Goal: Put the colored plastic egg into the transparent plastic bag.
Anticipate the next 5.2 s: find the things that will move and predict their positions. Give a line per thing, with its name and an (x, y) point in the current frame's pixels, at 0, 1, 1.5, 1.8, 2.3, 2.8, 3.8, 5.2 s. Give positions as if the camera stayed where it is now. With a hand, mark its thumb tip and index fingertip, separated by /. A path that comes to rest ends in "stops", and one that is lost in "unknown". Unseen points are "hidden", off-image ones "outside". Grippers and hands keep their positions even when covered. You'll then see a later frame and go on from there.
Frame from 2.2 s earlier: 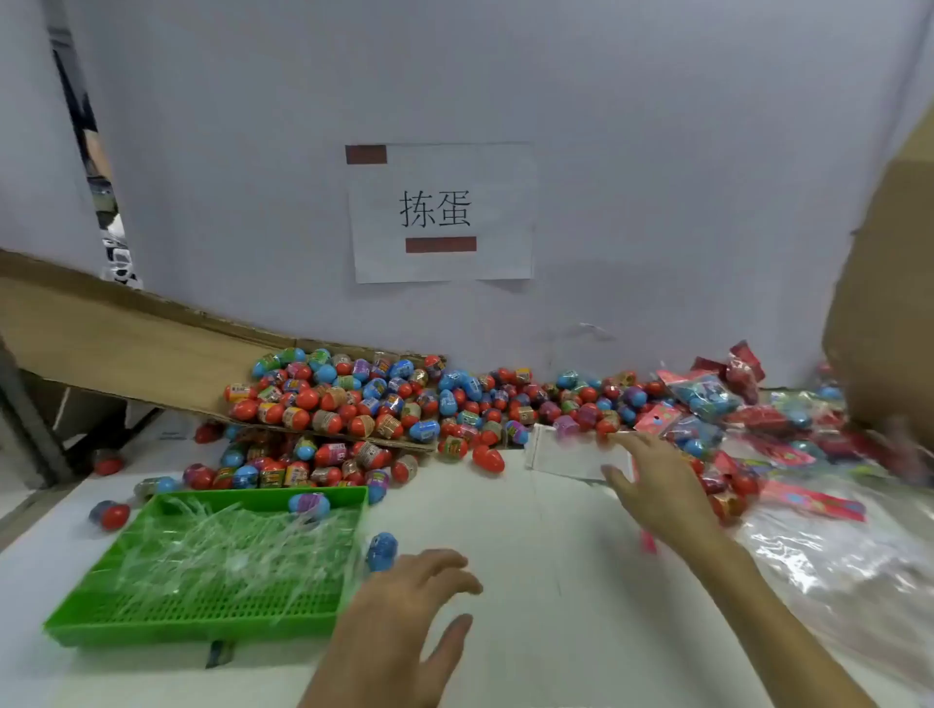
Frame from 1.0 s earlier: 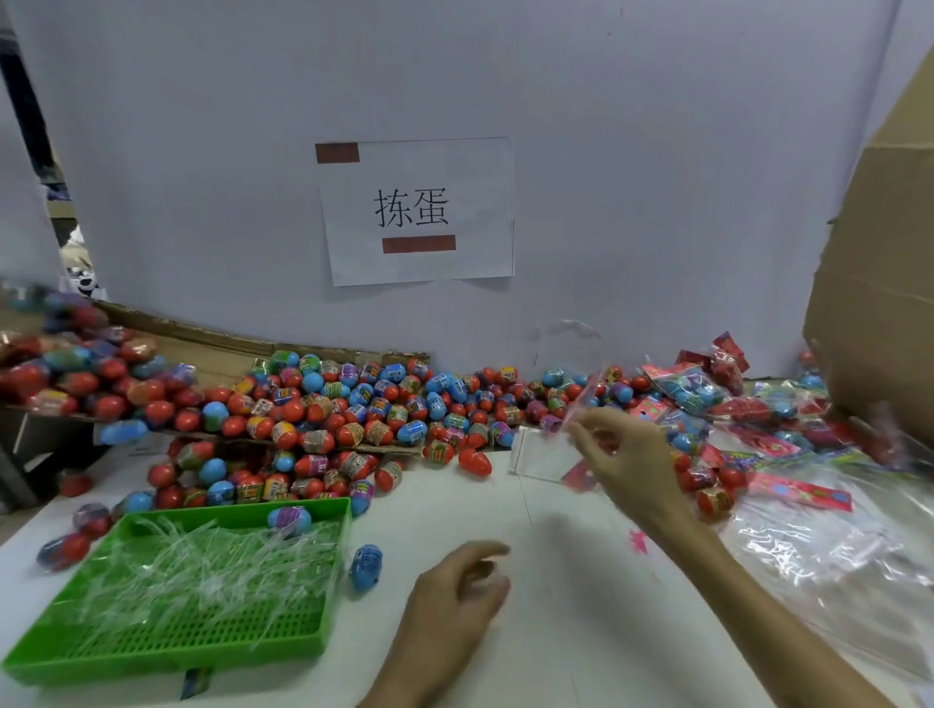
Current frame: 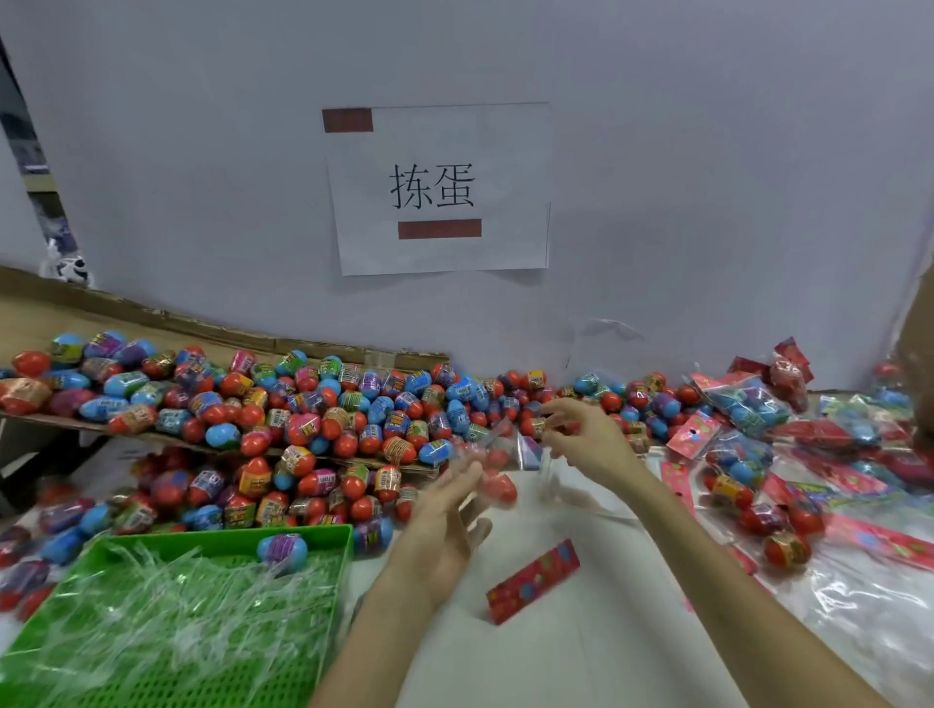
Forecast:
clear plastic bag with red header: (514, 528) (534, 560) (514, 569) (511, 566) (512, 567) (507, 557) (485, 573) (487, 554)
blue egg with purple label: hidden (525, 458) (528, 473) (532, 483) (507, 532) (501, 538) (485, 570) (484, 543)
left hand: (487, 467)/(490, 459) (506, 489)/(500, 465) (508, 491)/(510, 470) (514, 492)/(516, 468) (520, 496)/(516, 473) (506, 489)/(510, 473) (486, 498)/(497, 491) (467, 470)/(471, 456)
right hand: (546, 433)/(537, 412) (536, 459)/(536, 446) (538, 459)/(531, 457) (535, 468)/(531, 465) (524, 485)/(509, 511) (493, 449)/(484, 431) (471, 470)/(464, 459) (510, 468)/(506, 445)

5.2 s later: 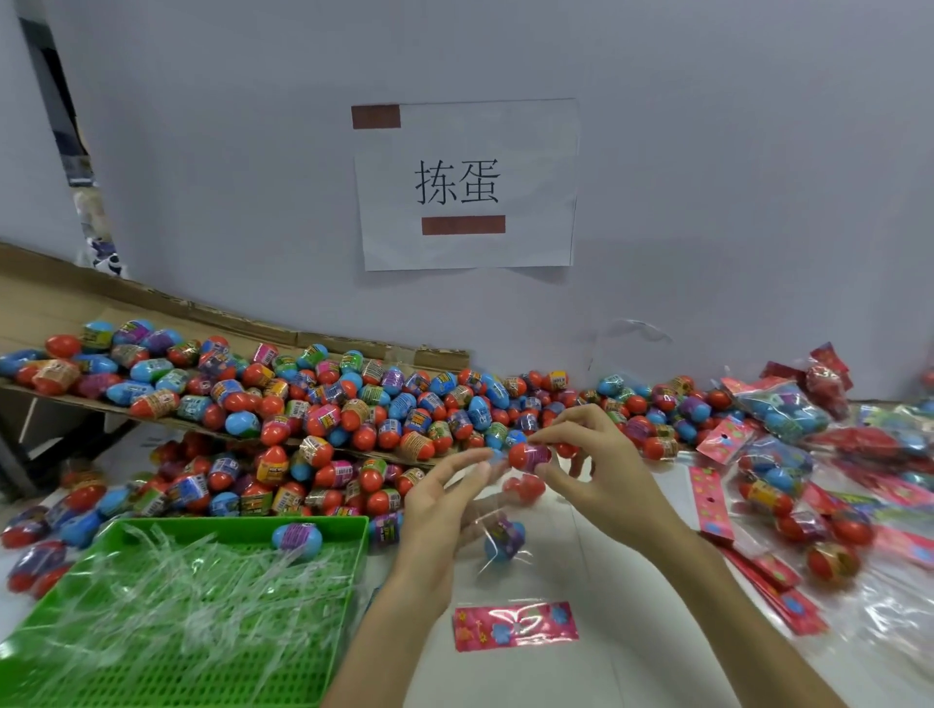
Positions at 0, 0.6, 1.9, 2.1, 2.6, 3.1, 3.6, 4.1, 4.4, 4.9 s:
clear plastic bag with red header: (508, 552) (520, 555) (522, 556) (533, 539) (510, 511) (515, 528) (517, 534) (511, 543) stops
blue egg with purple label: (505, 540) (519, 556) (510, 537) (516, 529) (498, 530) (502, 536) (507, 542) (498, 550) (490, 547) (491, 547)
red egg with pink label: (528, 457) (502, 489) (486, 481) (492, 489) (491, 493) (506, 497) (506, 500) (507, 508) (496, 508) (496, 511)
red egg with green-gold label: (565, 448) (536, 476) (552, 462) (562, 449) (566, 417) (546, 443) (541, 442) (542, 433) (525, 470) (530, 502)
left hand: (489, 463)/(492, 450) (528, 513)/(518, 452) (489, 473)/(509, 458) (495, 454)/(507, 464) (503, 472)/(469, 423) (513, 479)/(508, 435) (527, 486)/(519, 432) (500, 460)/(517, 434) (495, 456)/(512, 430) (487, 455)/(507, 432)
right hand: (533, 465)/(529, 440) (517, 489)/(502, 465) (520, 481)/(519, 482) (525, 461)/(529, 458) (551, 433)/(552, 402) (530, 450)/(534, 434) (534, 449)/(540, 434) (539, 436)/(541, 418) (521, 464)/(518, 451) (523, 473)/(530, 479)

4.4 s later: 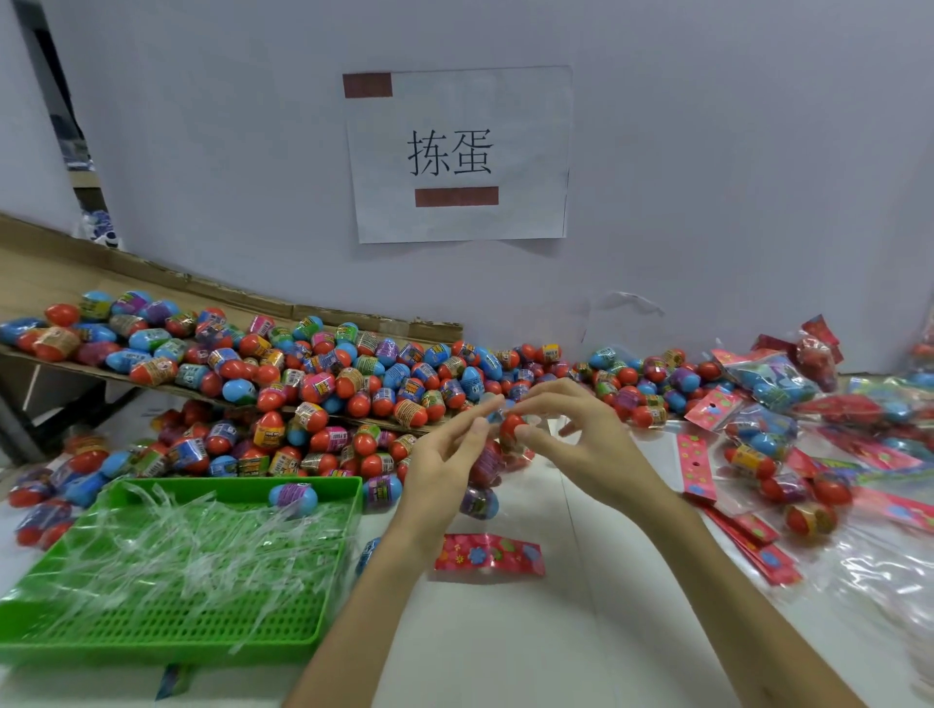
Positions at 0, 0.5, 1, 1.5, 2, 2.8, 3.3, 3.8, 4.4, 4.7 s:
clear plastic bag with red header: (495, 496) (495, 496) (493, 510) (484, 505) (488, 487) (486, 485) (486, 494) (484, 478) (478, 466) (479, 470)
blue egg with purple label: (479, 504) (479, 503) (476, 518) (465, 518) (472, 503) (470, 500) (469, 508) (468, 495) stops
red egg with pink label: (485, 467) (484, 470) (486, 479) (469, 479) (469, 469) (473, 463) (471, 471) (466, 456) (455, 451) (458, 454)
red egg with green-gold label: (512, 431) (517, 461) (508, 507) (494, 500) (500, 482) (502, 484) (502, 498) (506, 489) (497, 480) (499, 482)
blue egg with printed label: hidden hidden hidden hidden (523, 378) (505, 447) (510, 459) (501, 448) stops
left hand: (484, 418)/(501, 394) (476, 418)/(496, 396) (486, 425)/(509, 406) (460, 432)/(487, 424) (473, 423)/(480, 417) (470, 417)/(487, 405) (468, 421)/(483, 415) (451, 410)/(466, 400) (436, 408)/(458, 393) (441, 411)/(458, 400)
right hand: (509, 426)/(505, 412) (510, 433)/(517, 440) (502, 457)/(502, 471) (502, 413)/(511, 390) (524, 388)/(537, 365) (492, 431)/(492, 423) (488, 452)/(497, 448) (491, 421)/(498, 415) (507, 416)/(508, 420) (512, 419)/(520, 418)

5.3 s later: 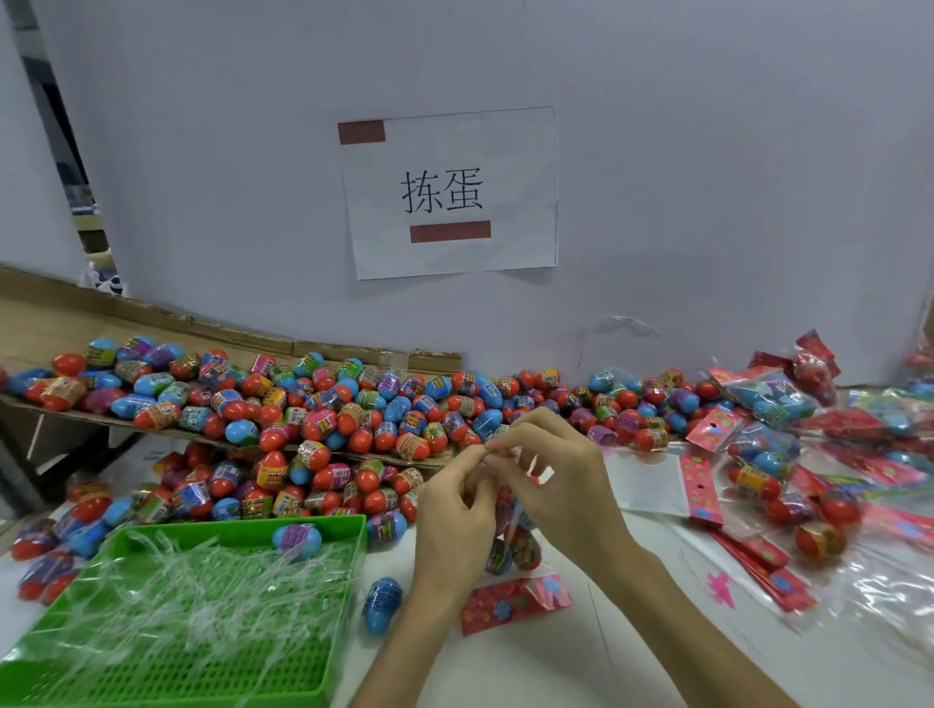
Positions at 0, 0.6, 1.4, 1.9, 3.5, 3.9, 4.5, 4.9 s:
clear plastic bag with red header: (506, 540) (509, 552) (511, 562) (507, 564) (494, 553) (492, 546) (490, 535) (498, 523)
blue egg with purple label: (496, 556) (493, 570) (493, 577) (490, 577) (476, 566) (474, 560) (471, 551) (481, 536)
red egg with pink label: (504, 511) (505, 521) (506, 530) (502, 529) (477, 521) (475, 516) (471, 508) (477, 497)
red egg with green-gold label: (524, 549) (524, 568) (527, 578) (522, 578) (507, 561) (507, 554) (506, 543) (518, 526)
blue egg with printed label: (525, 515) (529, 528) (533, 536) (527, 536) (508, 521) (507, 514) (505, 504) (515, 487)
thin clear peel-off strip: hidden (532, 454) (525, 459) (507, 478) (527, 421) (190, 622) hidden hidden
left hand: (491, 462)/(517, 447) (502, 467)/(522, 455) (504, 471)/(529, 465) (493, 477)/(534, 468) (466, 473)/(486, 467) unknown
right hand: (490, 455)/(487, 447) (531, 434)/(529, 433) (526, 444)/(525, 444) (509, 467)/(506, 471) (550, 404)/(548, 385) (212, 604)/(222, 578) (515, 449)/(507, 429) (513, 465)/(502, 467)

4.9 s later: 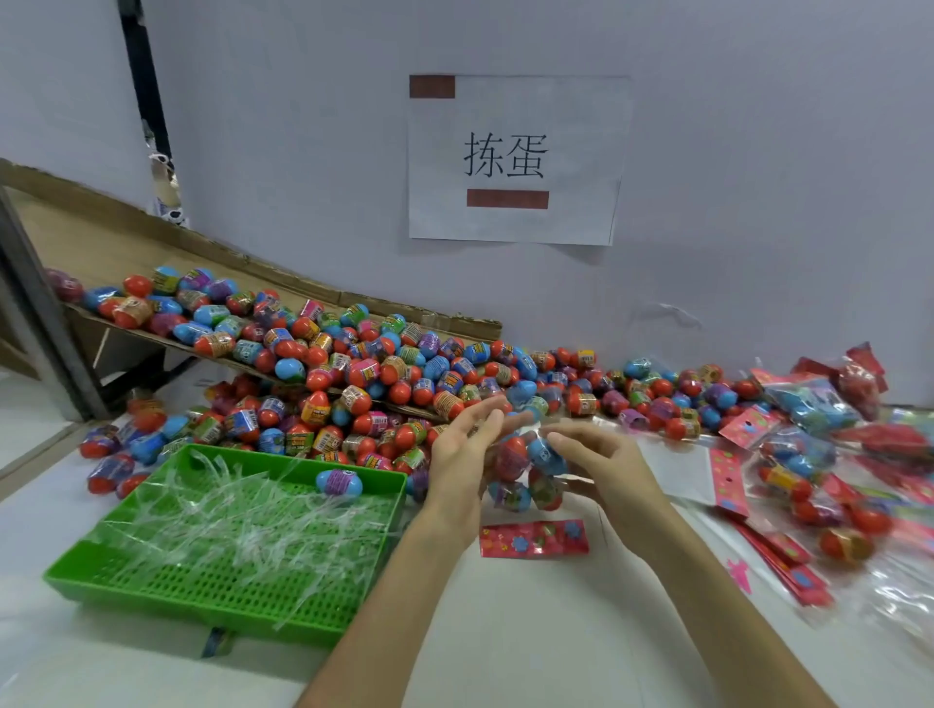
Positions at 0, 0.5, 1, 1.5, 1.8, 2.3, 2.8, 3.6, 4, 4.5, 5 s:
clear plastic bag with red header: (527, 485) (545, 469) (552, 471) (557, 472) (557, 477) (564, 485) (559, 472) (521, 442) (564, 449) (556, 455) (564, 456)
blue egg with purple label: (509, 495) (528, 478) (533, 479) (540, 482) (539, 488) (542, 489) (545, 480) (503, 453) (545, 433) (540, 434) (539, 438)
red egg with pink label: (509, 458) (529, 440) (533, 440) (537, 442) (534, 447) (541, 452) (537, 439) (488, 418) (545, 462) (532, 470) (544, 475)
red egg with green-gold label: (546, 491) (566, 477) (570, 477) (578, 477) (579, 481) (588, 486) (585, 476) (538, 434) (580, 431) (572, 441) (570, 440)
blue egg with printed label: (547, 454) (564, 440) (569, 441) (576, 439) (573, 443) (581, 449) (566, 436) (517, 403) (581, 464) (566, 475) (580, 476)
left hand: (495, 413)/(507, 403) (531, 417)/(534, 396) (517, 416)/(539, 394) (524, 414)/(538, 414) (520, 422)/(527, 442) (522, 411)/(522, 453) (561, 463)/(535, 435) (513, 433)/(498, 376) (544, 416)/(544, 413) (526, 414)/(532, 417) (523, 413)/(529, 416)
right hand: (548, 433)/(537, 433) (571, 416)/(559, 413) (579, 419)/(560, 405) (587, 417)/(580, 418) (588, 430)/(594, 440) (595, 443)/(605, 451) (558, 440)/(584, 441) (557, 426)/(553, 433) (590, 408)/(588, 407) (583, 422)/(584, 420) (591, 408)/(587, 408)

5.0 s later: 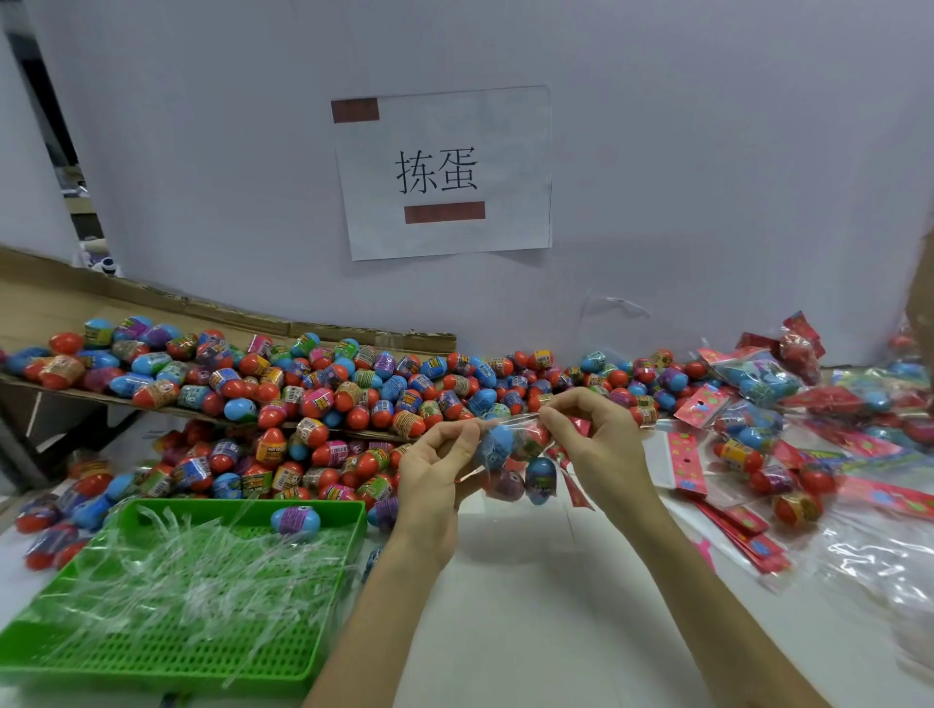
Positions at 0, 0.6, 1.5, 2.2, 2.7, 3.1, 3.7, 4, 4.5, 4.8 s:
clear plastic bag with red header: (522, 461) (529, 482) (519, 485) (510, 436) (530, 457) (514, 465) (510, 477) (510, 479) (513, 492) (582, 434)
blue egg with purple label: (496, 447) (513, 468) (505, 465) (498, 449) (512, 446) (499, 454) (496, 459) (499, 460) (500, 475) (582, 441)
red egg with pink label: (505, 483) (506, 500) (495, 501) (493, 413) (537, 436) (528, 443) (525, 455) (531, 463) (537, 477) hidden
red egg with green-gold label: (527, 444) (543, 471) (528, 472) (527, 441) (526, 472) (510, 489) (506, 500) (501, 503) (503, 516) (560, 445)
blue egg with printed label: (540, 479) (542, 503) (533, 510) (524, 410) (553, 459) (542, 478) (538, 494) (536, 501) (537, 518) (605, 455)
left hand: (476, 424)/(486, 426) (501, 442)/(497, 428) (496, 439)/(489, 421) (491, 434)/(477, 419) (505, 444)/(507, 429) (485, 430)/(489, 432) (481, 432)/(487, 434) (490, 437)/(492, 436) (487, 442)/(491, 433) (457, 426)/(470, 423)
right hand: (544, 410)/(539, 410) (517, 434)/(525, 444) (525, 436)/(518, 441) (548, 419)/(548, 411) (545, 411)/(543, 409) (537, 416)/(536, 418) (542, 425)/(521, 431) (503, 433)/(517, 435) (532, 443)/(525, 450) (610, 401)/(604, 401)

